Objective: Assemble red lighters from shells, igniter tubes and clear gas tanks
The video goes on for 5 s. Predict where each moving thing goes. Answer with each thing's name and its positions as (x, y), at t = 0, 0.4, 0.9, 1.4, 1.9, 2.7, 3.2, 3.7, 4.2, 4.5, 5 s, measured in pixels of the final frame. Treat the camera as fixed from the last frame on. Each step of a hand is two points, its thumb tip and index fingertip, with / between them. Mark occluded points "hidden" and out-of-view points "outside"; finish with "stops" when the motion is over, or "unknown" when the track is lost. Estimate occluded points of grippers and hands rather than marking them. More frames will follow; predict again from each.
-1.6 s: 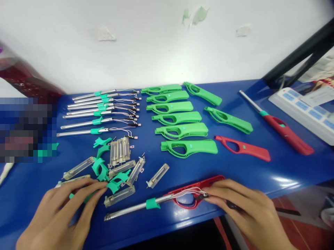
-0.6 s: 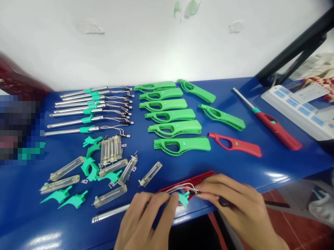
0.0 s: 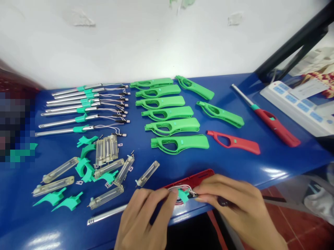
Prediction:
right hand: (199, 195)/(197, 197) (200, 192)/(198, 195) (197, 193)/(195, 193) (194, 192)/(193, 192) (192, 197)/(190, 191) (194, 195)/(185, 188) (194, 195)/(183, 185) (196, 195)/(184, 191) (194, 196)/(190, 196) (196, 196)/(179, 182) (193, 197)/(189, 191)

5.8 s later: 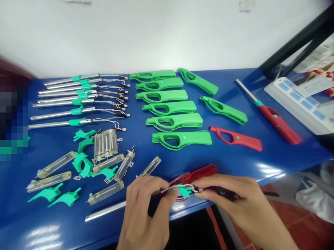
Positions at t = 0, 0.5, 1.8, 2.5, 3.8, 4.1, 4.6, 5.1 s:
red lighter shell half: (191, 178) (192, 181) (191, 182) (194, 177) (199, 182) (199, 181) stops
metal igniter tube with green collar and wires: (134, 201) (135, 200) (135, 201) (136, 200) (141, 194) (143, 195) stops
left hand: (165, 192)/(175, 191) (157, 191)/(174, 189) (162, 191)/(173, 192) (163, 190)/(175, 190) (165, 192)/(179, 186) (172, 192)/(181, 188) (169, 190)/(182, 182) (169, 191)/(182, 185)
right hand: (196, 191)/(192, 188) (198, 192)/(198, 196) (196, 187)/(195, 192) (197, 189)/(197, 193) (206, 186)/(202, 189) stops

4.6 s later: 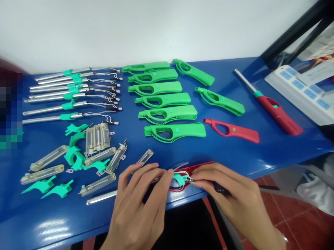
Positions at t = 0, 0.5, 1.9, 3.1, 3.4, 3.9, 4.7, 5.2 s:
small dark screwdriver: (214, 187) (215, 186) (219, 189) (215, 192) (215, 193) (214, 193) (218, 198) (214, 195)
left hand: (160, 182)/(172, 174) (160, 183)/(172, 177) (157, 185)/(174, 178) (161, 185)/(173, 178) (170, 190)/(175, 181) (170, 188)/(174, 181) (169, 189)/(177, 180) (172, 186)/(178, 179)
right hand: (199, 178)/(193, 181) (199, 179)/(194, 182) (202, 182)/(198, 185) (201, 185)/(194, 186) (203, 185)/(192, 184) (198, 181)/(193, 185) (201, 185)/(193, 186) (198, 181)/(191, 185)

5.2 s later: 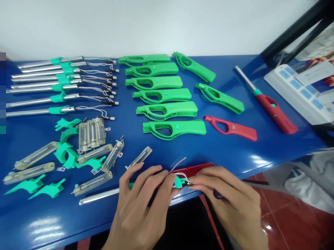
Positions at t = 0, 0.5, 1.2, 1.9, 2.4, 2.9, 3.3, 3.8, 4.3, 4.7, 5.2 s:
red lighter shell half: (190, 172) (191, 172) (190, 173) (191, 178) (188, 179) stops
small dark screwdriver: (214, 192) (213, 193) (213, 193) (222, 188) (218, 192) (219, 192) (219, 192) (219, 192) (219, 192) (219, 191) (211, 184)
left hand: (171, 184)/(177, 176) (171, 185)/(177, 176) (170, 186)/(177, 176) (168, 189)/(175, 173) (129, 193)/(152, 179) (120, 199)/(149, 178) (121, 203)/(147, 178) (122, 200)/(151, 179) (123, 200)/(150, 177) (125, 202)/(149, 178) (126, 204)/(148, 178)
right hand: (198, 179)/(191, 183) (199, 182)/(190, 181) (200, 182)/(190, 182) (202, 172)/(192, 162) (197, 184)/(192, 172) (197, 182)/(192, 172) (196, 182)/(191, 171) (196, 183)/(192, 172) (196, 182)/(190, 172) (195, 183)/(191, 171) (198, 170)/(188, 173)

